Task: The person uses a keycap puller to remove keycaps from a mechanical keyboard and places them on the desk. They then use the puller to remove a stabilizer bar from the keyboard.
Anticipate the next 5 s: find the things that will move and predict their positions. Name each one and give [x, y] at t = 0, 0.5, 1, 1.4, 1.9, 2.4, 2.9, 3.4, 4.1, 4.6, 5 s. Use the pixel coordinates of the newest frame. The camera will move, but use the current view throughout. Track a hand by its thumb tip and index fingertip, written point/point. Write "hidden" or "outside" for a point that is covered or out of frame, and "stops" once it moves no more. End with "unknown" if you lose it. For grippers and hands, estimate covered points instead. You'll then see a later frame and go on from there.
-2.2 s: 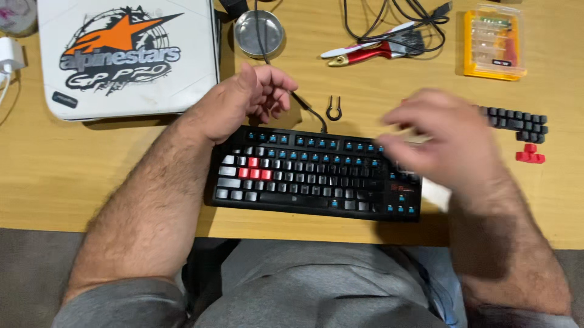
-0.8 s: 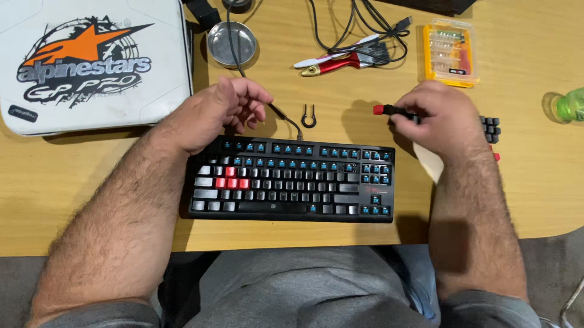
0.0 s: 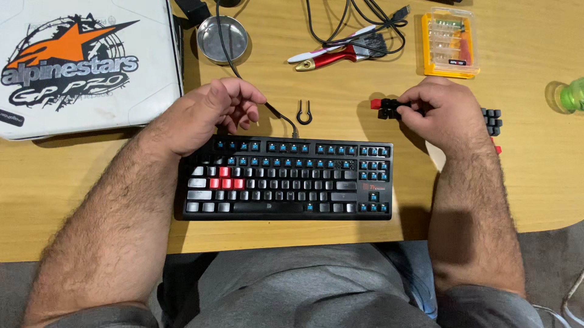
small black keycap: [220, 161] [220, 161] [220, 161] [215, 161] [218, 158] [221, 156] [305, 133] [370, 116] [375, 116] stops
left hand: [221, 76]/[261, 104] [222, 78]/[261, 104] [199, 86]/[251, 93] [203, 163]/[216, 151] [211, 169]/[204, 158] [216, 165]/[213, 154] [343, 161]/[330, 148] [363, 124]/[363, 117] [367, 118]/[364, 116] [336, 121]/[340, 115] [202, 161]/[209, 146]
right hand: [402, 111]/[401, 101] [387, 118]/[382, 112] [386, 117]/[383, 109] [386, 111]/[385, 106] [453, 74]/[454, 71] [449, 74]/[451, 71] [457, 70]/[458, 68] [467, 72]/[467, 70] [467, 71]/[469, 70] [479, 68]/[479, 67] [449, 74]/[450, 71]

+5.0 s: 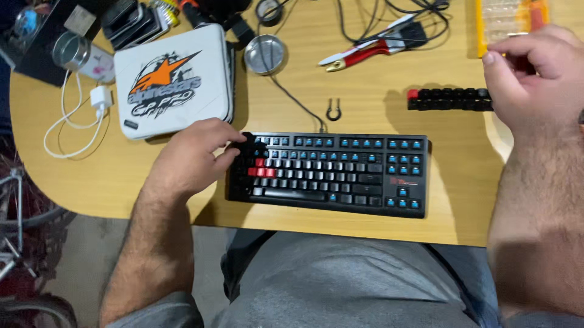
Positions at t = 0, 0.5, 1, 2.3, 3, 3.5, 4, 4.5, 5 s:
wide black keycap: hidden hidden hidden [536, 108] [536, 108] [536, 108] [536, 108] [536, 108] [547, 114]
left hand: [235, 151]/[242, 140] [244, 160]/[247, 145] stops
right hand: [491, 53]/[491, 50] [502, 49]/[501, 47] [503, 49]/[504, 48] [565, 116]/[556, 109] [567, 117]/[553, 108] [572, 119]/[551, 112] [571, 120]/[553, 112] [570, 120]/[553, 112] [567, 128]/[556, 123]

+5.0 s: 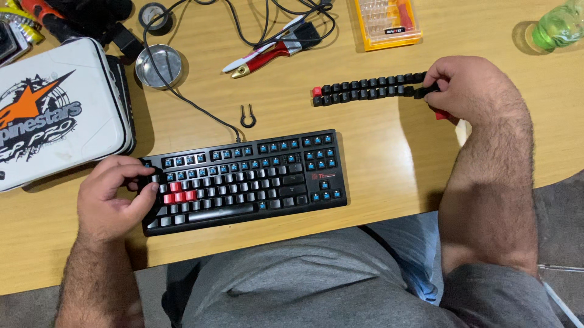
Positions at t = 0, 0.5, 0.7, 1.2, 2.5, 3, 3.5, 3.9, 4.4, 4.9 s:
wide black keycap: [423, 91] [423, 90] [441, 76] [453, 70] [443, 76] [425, 86] stops
right hand: [439, 101]/[431, 98] [433, 99]/[429, 95] [437, 88]/[437, 77] [454, 79]/[463, 70] [445, 84]/[441, 73] [437, 100]/[429, 75] [445, 96]/[435, 74] [456, 94]/[439, 72] [450, 96]/[437, 71] [452, 97]/[437, 76]

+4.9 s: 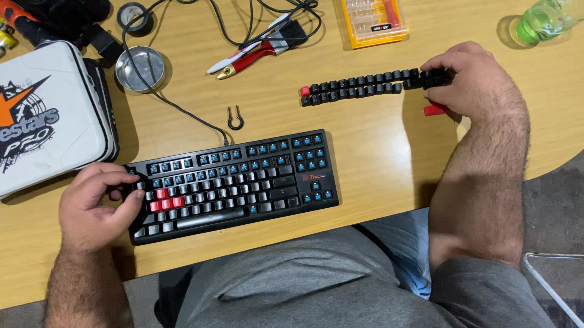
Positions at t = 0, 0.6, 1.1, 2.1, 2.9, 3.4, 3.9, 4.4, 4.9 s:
block of black keycaps: [436, 78] [445, 76] [463, 66] stops
group of red keycaps: [436, 108] [436, 108] [436, 108] [442, 107] [473, 97] [475, 93] hidden hidden hidden
left hand: [141, 188]/[135, 180] [141, 188]/[134, 180] [141, 189]/[135, 179] [140, 188]/[135, 180] [141, 189]/[135, 181] [140, 188]/[134, 180] [139, 178]/[132, 172] [285, 120]/[290, 105] [292, 124]/[297, 103]
right hand: [439, 94]/[424, 73] [441, 91]/[433, 67] [456, 79]/[454, 55] [431, 111]/[430, 101] [463, 101]/[466, 89] [456, 91]/[461, 76] [427, 68]/[419, 56] [436, 59]/[429, 53] [446, 56]/[440, 49]

